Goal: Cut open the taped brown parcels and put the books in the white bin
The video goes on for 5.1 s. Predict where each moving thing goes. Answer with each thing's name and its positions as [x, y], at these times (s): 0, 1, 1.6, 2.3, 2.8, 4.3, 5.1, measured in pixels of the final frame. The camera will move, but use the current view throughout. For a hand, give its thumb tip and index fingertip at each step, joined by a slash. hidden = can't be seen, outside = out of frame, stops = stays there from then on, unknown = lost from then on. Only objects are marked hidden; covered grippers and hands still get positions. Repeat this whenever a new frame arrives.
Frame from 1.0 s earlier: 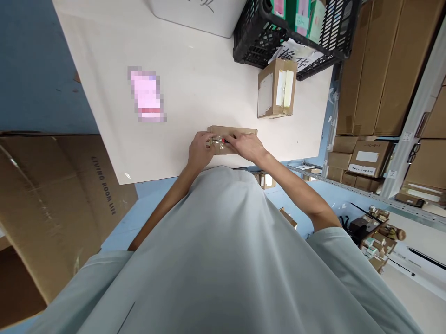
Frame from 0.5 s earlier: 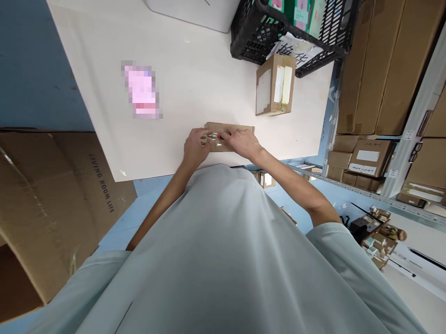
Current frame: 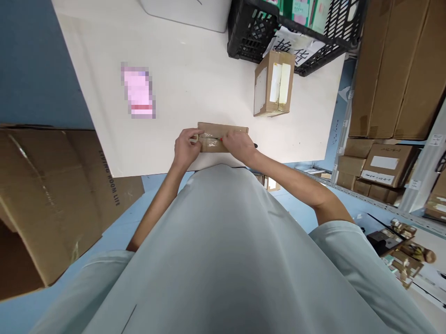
small taped brown parcel: [222, 137] [226, 140] [225, 139] [223, 140] [223, 141] [231, 133] [253, 132]
red and black utility knife: [223, 140] [260, 147] [255, 148] [252, 144] [249, 150] [266, 136] [269, 137]
left hand: [199, 141]/[203, 132] [215, 141]/[213, 133] [246, 140]/[245, 134] [245, 139]/[246, 134] [244, 141]/[245, 137] [229, 154]/[228, 125] [248, 147]/[249, 115]
right hand: [233, 141]/[228, 142] [263, 151]/[257, 148] [257, 151]/[254, 141] [255, 154]/[254, 140] [253, 164]/[251, 151] [267, 139]/[265, 129] [270, 140]/[266, 131]

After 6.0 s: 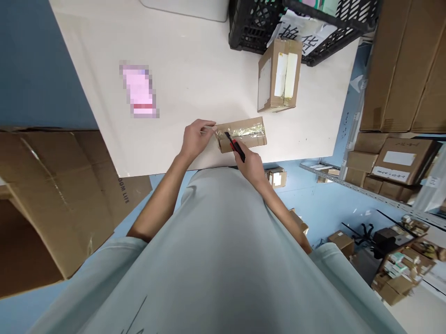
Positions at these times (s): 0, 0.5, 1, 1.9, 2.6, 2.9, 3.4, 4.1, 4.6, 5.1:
small taped brown parcel: [241, 135] [239, 135] [240, 136] [240, 133] [254, 137] [257, 141] [251, 142] [250, 141] [246, 143] [233, 135]
red and black utility knife: [236, 148] [226, 147] [224, 154] [237, 136] [259, 138] [264, 142] [256, 143] [261, 145] [271, 148] [267, 139]
left hand: [215, 129]/[215, 125] [218, 129]/[217, 127] [215, 130]/[218, 129] [223, 142]/[222, 130] [231, 143]/[233, 131] [236, 142]/[238, 131] [235, 131]/[235, 126] [248, 133]/[245, 122] [242, 132]/[238, 122] [246, 135]/[243, 122]
right hand: [237, 152]/[234, 140] [228, 152]/[227, 141] [231, 165]/[227, 154] [253, 141]/[236, 133] [267, 140]/[259, 137] [277, 148]/[263, 139] [270, 150]/[255, 140] [277, 153]/[263, 143] [284, 154]/[270, 143] [269, 143]/[265, 134]

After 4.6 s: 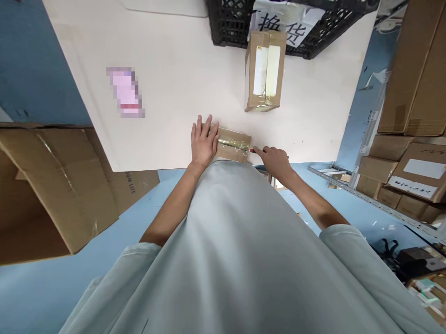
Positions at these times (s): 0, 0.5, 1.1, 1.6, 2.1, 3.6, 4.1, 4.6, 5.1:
small taped brown parcel: [226, 145] [210, 137] [207, 138] [208, 139] [209, 139] [208, 142] [214, 144] [210, 142] [214, 140]
red and black utility knife: [254, 151] [246, 142] [236, 138] [237, 142] [239, 149] [259, 143] stops
left hand: [220, 134]/[219, 123] [224, 138]/[223, 123] [229, 139]/[231, 125] [230, 140]/[233, 127] [229, 141]/[233, 128] [220, 155]/[216, 124] [210, 146]/[205, 128] [191, 149]/[194, 144] [195, 155]/[195, 147]
right hand: [268, 159]/[254, 146] [249, 147]/[247, 136] [239, 145]/[239, 130] [234, 150]/[237, 139] [243, 157]/[240, 151] [235, 137]/[231, 132] [232, 137]/[227, 133] [230, 143]/[227, 132] [235, 125]/[236, 119]

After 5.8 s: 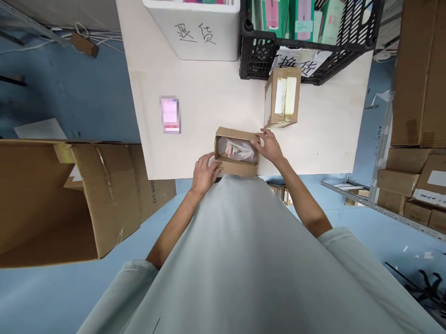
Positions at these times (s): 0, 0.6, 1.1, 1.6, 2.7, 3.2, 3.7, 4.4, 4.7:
translucent plastic bag: [236, 149] [237, 149] [234, 148] [229, 144] [216, 92] stops
left hand: [222, 168]/[221, 165] [223, 160]/[224, 158] [226, 163]/[227, 153] [235, 148]/[232, 133] [203, 141]/[202, 130] [221, 158]/[220, 153] [213, 153]/[214, 151] [211, 143]/[212, 144] [212, 141]/[213, 144]
right hand: [254, 138]/[254, 137] [252, 147]/[252, 144] [248, 152]/[245, 151] [241, 143]/[239, 141] [260, 124]/[263, 113] unknown

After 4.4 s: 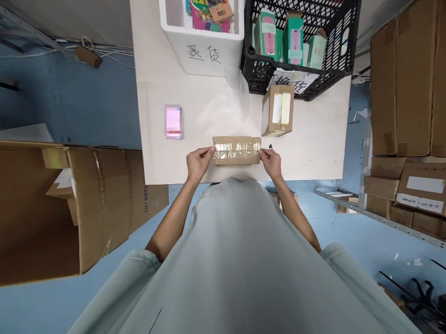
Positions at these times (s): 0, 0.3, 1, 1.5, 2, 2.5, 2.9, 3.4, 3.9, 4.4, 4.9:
small taped brown parcel: [237, 151] [237, 151] [236, 118] [236, 137] [241, 140] [239, 143] [240, 146] [239, 149] [239, 151] [238, 153] [244, 151]
red and black utility knife: [270, 148] [270, 148] [270, 148] [270, 148] [270, 148] [270, 148] [270, 148] [270, 148] [270, 148] [270, 148] [288, 144]
left hand: [214, 148]/[214, 149] [215, 146]/[216, 149] [212, 139]/[213, 131] [218, 150]/[216, 144] [222, 151]/[221, 140] [225, 148]/[219, 142] [227, 156]/[225, 151] [227, 164]/[226, 157] [228, 166]/[225, 164] [226, 166]/[224, 162] [225, 162]/[226, 150]
right hand: [259, 149]/[256, 153] [258, 147]/[255, 153] [259, 140]/[259, 137] [252, 147]/[255, 146] [255, 150]/[262, 148] [253, 147]/[259, 146] [258, 148]/[262, 136] [259, 151]/[260, 143] [261, 151]/[255, 138] [255, 151]/[251, 142] [270, 156]/[273, 148]

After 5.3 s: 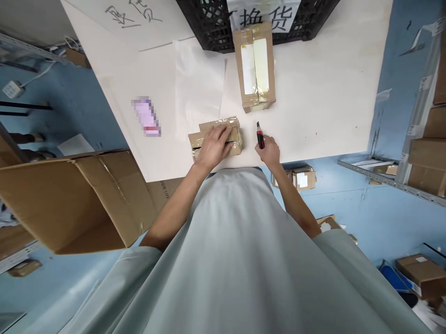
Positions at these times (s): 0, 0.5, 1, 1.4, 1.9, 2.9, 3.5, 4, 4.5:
red and black utility knife: [260, 136] [246, 145] [243, 147] [242, 145] [243, 148] [204, 171] [187, 167] stops
left hand: [234, 144]/[234, 130] [236, 141]/[231, 128] [235, 140]/[232, 129] [233, 141]/[231, 129] [231, 140]/[230, 129] [200, 144]/[201, 142] [201, 145]/[204, 142] stops
right hand: [260, 145]/[262, 137] [251, 153]/[247, 144] [243, 158]/[245, 147] [246, 158]/[244, 144] [246, 159]/[245, 149] [210, 176]/[213, 162] [193, 175]/[202, 161] [191, 174]/[201, 160] [192, 171]/[201, 160]

